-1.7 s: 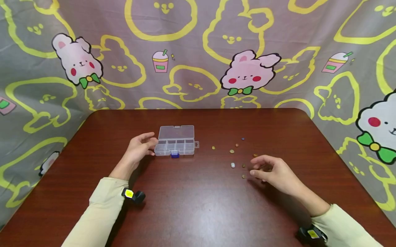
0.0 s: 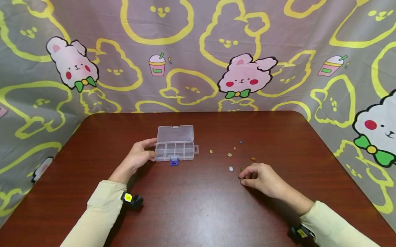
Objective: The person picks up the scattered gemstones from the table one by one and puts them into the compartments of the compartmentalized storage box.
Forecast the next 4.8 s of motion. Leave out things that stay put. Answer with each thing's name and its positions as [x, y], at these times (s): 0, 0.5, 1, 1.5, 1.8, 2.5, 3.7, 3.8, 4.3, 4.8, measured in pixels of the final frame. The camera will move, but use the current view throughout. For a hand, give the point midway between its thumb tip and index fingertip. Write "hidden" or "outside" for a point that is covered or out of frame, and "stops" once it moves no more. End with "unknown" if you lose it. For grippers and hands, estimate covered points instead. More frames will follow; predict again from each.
small tan gemstone: [241, 179] [241, 180] [239, 177] [234, 171] [230, 168] [217, 160] [195, 149] [192, 149] [185, 142] [179, 141]
right hand: [241, 181] [242, 182] [240, 178] [234, 173] [230, 170] [218, 162] [194, 151] [192, 150] [186, 144] [178, 142]

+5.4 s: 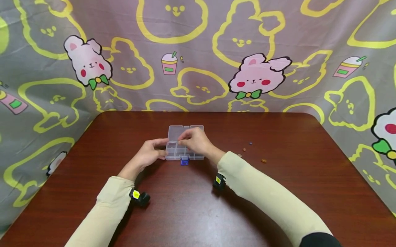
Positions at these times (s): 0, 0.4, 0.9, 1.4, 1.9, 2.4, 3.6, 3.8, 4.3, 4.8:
right hand: [178, 143] [172, 143] [170, 143] [177, 143] [195, 152] [217, 166] [243, 171] stops

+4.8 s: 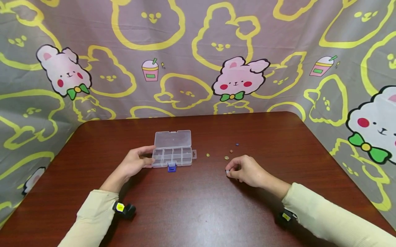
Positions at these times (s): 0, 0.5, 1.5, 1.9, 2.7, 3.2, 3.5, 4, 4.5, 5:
white oval gemstone: [228, 172] [227, 172] [212, 167] [205, 163] [194, 157] [187, 155] [184, 154] [178, 152] [171, 150] [168, 149]
right hand: [228, 174] [227, 174] [211, 169] [205, 165] [192, 158] [185, 157] [182, 155] [176, 154] [169, 152] [166, 149]

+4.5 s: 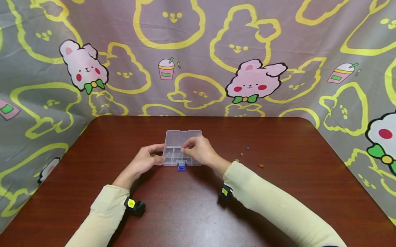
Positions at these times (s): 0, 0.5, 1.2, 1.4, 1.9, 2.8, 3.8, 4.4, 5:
right hand: [181, 151] [178, 148] [176, 148] [177, 148] [188, 148] [218, 162] [245, 172] [247, 175] [247, 176]

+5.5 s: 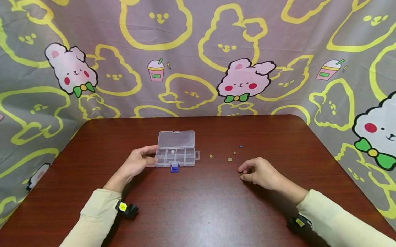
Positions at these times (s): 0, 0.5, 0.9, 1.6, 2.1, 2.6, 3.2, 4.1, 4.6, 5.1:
small dark green gemstone: [241, 172] [240, 173] [240, 173] [240, 172] [237, 172] [232, 170] [225, 166] [211, 158] [201, 155] [193, 152]
right hand: [240, 176] [241, 176] [241, 176] [241, 174] [239, 173] [233, 171] [226, 167] [211, 160] [201, 157] [192, 154]

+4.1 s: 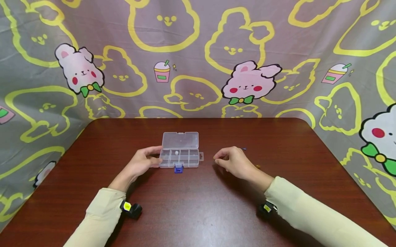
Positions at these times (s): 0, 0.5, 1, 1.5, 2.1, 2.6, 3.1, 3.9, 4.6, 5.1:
small dark green gemstone: [215, 160] [206, 157] [197, 153] [188, 150] [183, 150] [183, 150] hidden hidden hidden hidden
right hand: [215, 161] [205, 158] [197, 155] [188, 152] [183, 151] [183, 151] [188, 150] [206, 156] [230, 157] [247, 159]

